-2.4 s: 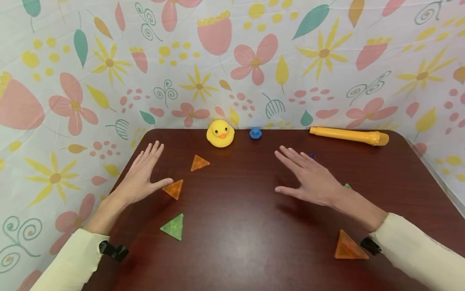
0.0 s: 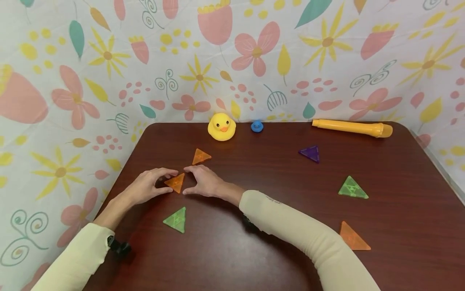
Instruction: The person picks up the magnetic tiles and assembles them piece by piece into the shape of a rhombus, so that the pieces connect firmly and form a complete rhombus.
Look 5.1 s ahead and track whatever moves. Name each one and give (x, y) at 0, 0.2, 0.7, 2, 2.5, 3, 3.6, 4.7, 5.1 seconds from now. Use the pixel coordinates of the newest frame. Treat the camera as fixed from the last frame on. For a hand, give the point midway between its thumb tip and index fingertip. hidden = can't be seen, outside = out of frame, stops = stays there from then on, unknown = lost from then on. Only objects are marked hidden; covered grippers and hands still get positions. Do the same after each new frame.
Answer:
orange triangular magnetic tile: (177, 183) (177, 182) (179, 181) (197, 183) (211, 183) (222, 184) (226, 186) stops
left hand: (182, 182) (183, 183) (186, 182) (193, 178) (197, 166) (200, 154) (203, 149) (207, 153) (207, 153)
right hand: (191, 180) (190, 180) (190, 181) (207, 183) (221, 183) (232, 185) (237, 186) stops

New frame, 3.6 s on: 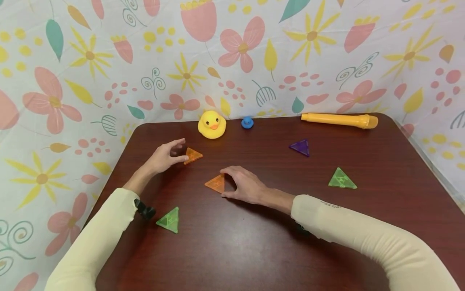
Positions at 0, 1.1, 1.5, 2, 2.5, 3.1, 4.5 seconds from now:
orange triangular magnetic tile: (193, 155) (193, 155) (192, 155) (191, 155) (191, 154) (194, 158) (213, 171)
left hand: (194, 148) (198, 152) (198, 152) (198, 153) (197, 152) (199, 157) (216, 173)

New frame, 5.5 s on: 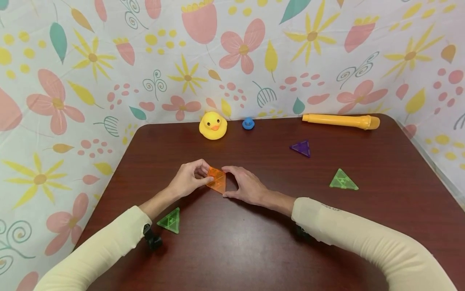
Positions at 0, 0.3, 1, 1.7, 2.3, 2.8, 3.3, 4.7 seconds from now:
green triangular magnetic tile: (171, 221) (171, 221) (171, 221) (171, 221) (171, 221) (171, 221) (174, 218) (185, 208)
left hand: (219, 176) (220, 177) (221, 177) (205, 180) (192, 202) (182, 215) (184, 217) (197, 207)

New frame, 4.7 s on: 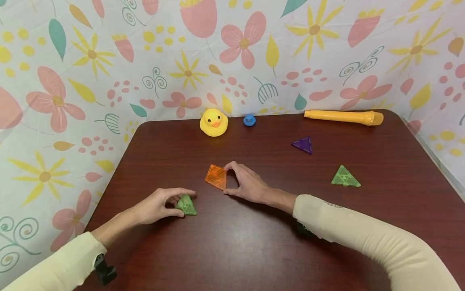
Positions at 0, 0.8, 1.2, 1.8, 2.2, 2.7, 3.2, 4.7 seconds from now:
green triangular magnetic tile: (186, 205) (194, 196) (200, 193) (209, 192) (212, 191) (213, 190) (213, 188) (214, 180)
left hand: (198, 205) (200, 195) (206, 193) (214, 189) (216, 187) (216, 187) (216, 185) (214, 178)

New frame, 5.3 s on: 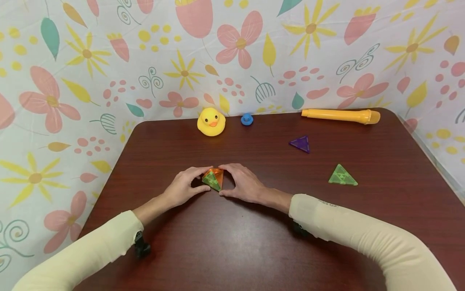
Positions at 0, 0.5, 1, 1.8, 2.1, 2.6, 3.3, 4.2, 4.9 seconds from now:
right hand: (226, 180) (227, 180) (227, 179) (227, 179) (227, 179) (230, 175) (229, 169) (233, 166) (261, 152)

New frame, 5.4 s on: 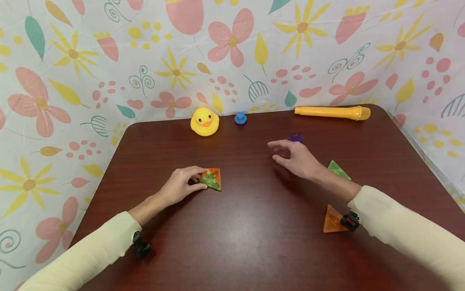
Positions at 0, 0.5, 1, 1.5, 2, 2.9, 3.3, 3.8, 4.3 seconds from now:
purple triangular magnetic tile: (296, 137) (296, 137) (296, 137) (296, 137) (296, 141) (294, 145) (289, 152) (285, 160) (282, 163)
right hand: (279, 152) (298, 141) (308, 140) (306, 138) (305, 139) (304, 144) (299, 151) (299, 159) (296, 162)

